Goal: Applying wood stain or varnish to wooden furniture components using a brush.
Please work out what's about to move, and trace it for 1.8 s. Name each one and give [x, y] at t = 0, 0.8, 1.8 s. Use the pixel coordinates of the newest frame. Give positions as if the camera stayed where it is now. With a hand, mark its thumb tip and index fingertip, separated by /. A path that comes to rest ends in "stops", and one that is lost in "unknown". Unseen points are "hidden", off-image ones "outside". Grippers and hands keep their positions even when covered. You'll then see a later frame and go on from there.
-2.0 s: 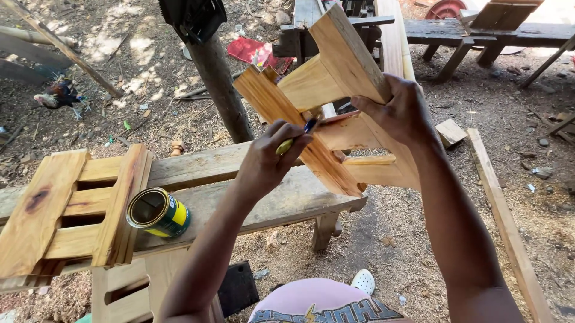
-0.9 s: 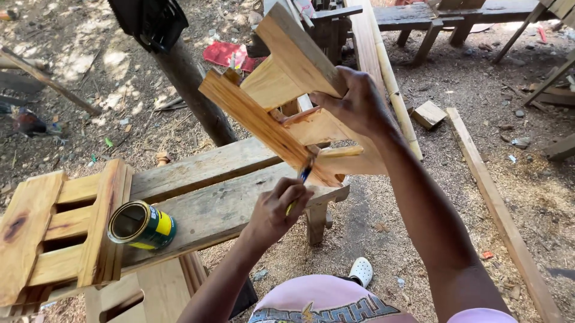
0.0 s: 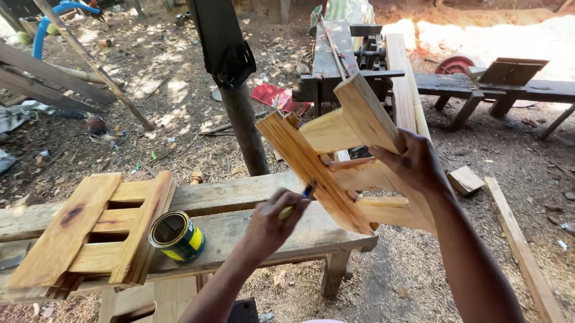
slatted wooden furniture panel: [355, 166] [352, 171] [362, 154]
blue and yellow paintbrush: [304, 195] [276, 116] [338, 245]
left hand: [305, 206]/[302, 202] [287, 101]/[283, 111] [332, 266]/[338, 259]
right hand: [371, 152]/[387, 150] [375, 154]/[387, 148] [369, 123]/[381, 108]

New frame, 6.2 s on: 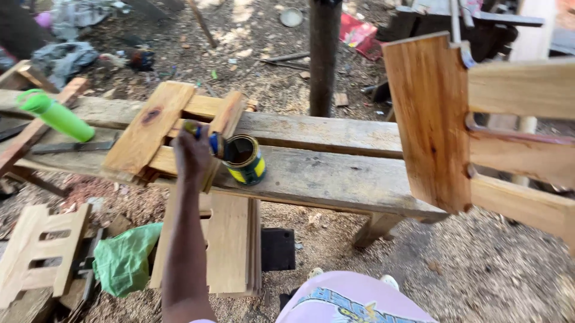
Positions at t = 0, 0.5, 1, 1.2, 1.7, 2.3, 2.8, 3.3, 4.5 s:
slatted wooden furniture panel: hidden hidden hidden [541, 155] [559, 155] [552, 159] [553, 172] [540, 169] [555, 156]
blue and yellow paintbrush: [212, 142] [221, 137] [381, 127] [394, 163] [419, 73] [398, 167] [388, 44] [367, 85] [407, 161]
left hand: [206, 125]/[201, 129] [200, 133]/[197, 137] [354, 139]/[355, 141] [368, 170]/[369, 173] [394, 70]/[393, 77] [378, 158]/[377, 162] [356, 46]/[357, 52] [333, 82]/[335, 84] [384, 167]/[386, 169]

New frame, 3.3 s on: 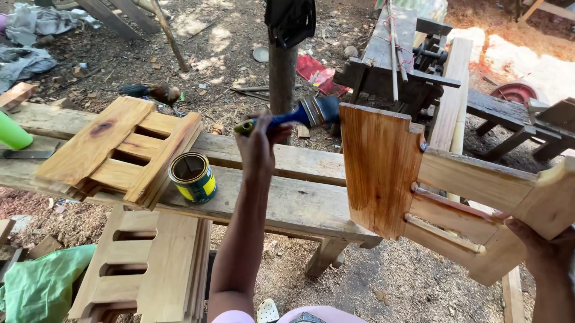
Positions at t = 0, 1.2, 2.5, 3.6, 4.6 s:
slatted wooden furniture panel: [442, 199] [449, 187] [436, 171] [437, 175] [474, 217]
blue and yellow paintbrush: [295, 117] [336, 188] [392, 151] [362, 248] [335, 217]
left hand: [264, 111]/[266, 113] [316, 193]/[319, 195] [401, 199]/[418, 188] [356, 264]/[371, 263] [307, 219]/[314, 220]
right hand: [510, 218]/[522, 208] [504, 188]/[508, 184] [492, 159]/[494, 157] [495, 167]/[499, 164] [537, 251]/[543, 250]

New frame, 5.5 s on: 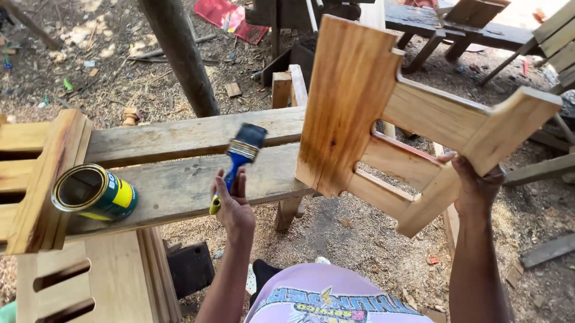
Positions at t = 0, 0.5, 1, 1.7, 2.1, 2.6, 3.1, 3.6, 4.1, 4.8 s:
slatted wooden furniture panel: [404, 144] [390, 144] [376, 138] [302, 127] [268, 129] [242, 133] [241, 140] [241, 139] [241, 137] [258, 138]
blue and yellow paintbrush: [236, 161] [214, 155] [213, 155] [114, 114] [70, 97] [87, 107] [94, 99] [91, 95] [54, 83] outside
left hand: [220, 178]/[228, 171] [200, 180]/[209, 170] [204, 158]/[213, 153] [94, 105]/[114, 103] [25, 98]/[55, 96] [41, 106]/[68, 108] [50, 95]/[73, 102] [44, 96]/[73, 99] [13, 73]/[39, 69] outside
right hand: [456, 158]/[459, 154] [449, 130]/[457, 121] [485, 165]/[500, 146] [384, 189]/[385, 162] [354, 169]/[343, 145] [319, 162]/[315, 161] [313, 169]/[305, 185] [335, 141]/[348, 116] [330, 130]/[340, 115] [334, 135]/[340, 118]

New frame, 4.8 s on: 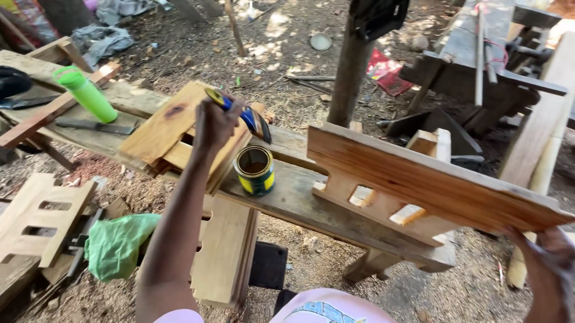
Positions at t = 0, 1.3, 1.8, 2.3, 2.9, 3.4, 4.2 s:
slatted wooden furniture panel: [409, 193] hidden hidden [412, 193] [419, 200] [438, 215] [438, 216]
blue and yellow paintbrush: [241, 112] [240, 155] [229, 148] [209, 146] [242, 158] [377, 200] [388, 214]
left hand: [241, 98]/[238, 107] [245, 140]/[236, 147] [233, 136]/[226, 140] [188, 135]/[189, 141] [211, 153]/[219, 160] [357, 200]/[352, 208] [382, 211]/[377, 223]

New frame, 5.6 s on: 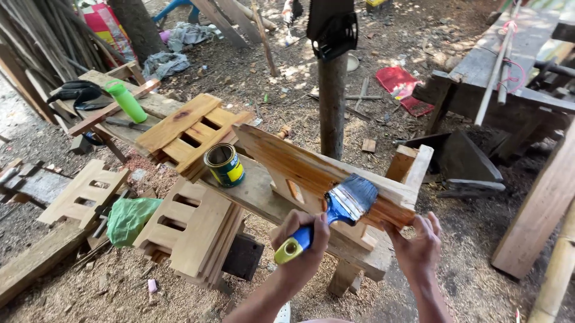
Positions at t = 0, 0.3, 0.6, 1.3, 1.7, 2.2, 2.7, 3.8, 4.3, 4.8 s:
slatted wooden furniture panel: [319, 184] [324, 186] [318, 187] [313, 174] [312, 174] [324, 186] [319, 181] [324, 183] [332, 179] [337, 187]
blue and yellow paintbrush: [331, 215] [267, 170] [343, 222] [358, 198] [339, 195] [313, 194] [270, 162] [225, 140] [195, 128] [210, 161]
left hand: [318, 214]/[315, 224] [260, 173]/[259, 182] [335, 222]/[330, 230] [353, 190]/[344, 205] [334, 189]/[327, 201] [310, 194]/[302, 201] [263, 160]/[261, 170] [221, 138]/[217, 145] [194, 128]/[192, 134] [211, 177]/[206, 172]
right hand: [385, 226]/[401, 226] [384, 227]/[399, 226] [384, 225]/[399, 223] [384, 219]/[400, 220] [380, 221]/[398, 219] [387, 219]/[401, 219] [384, 220]/[398, 219] [390, 221]/[405, 213] [400, 221]/[415, 212] [408, 226]/[418, 208]

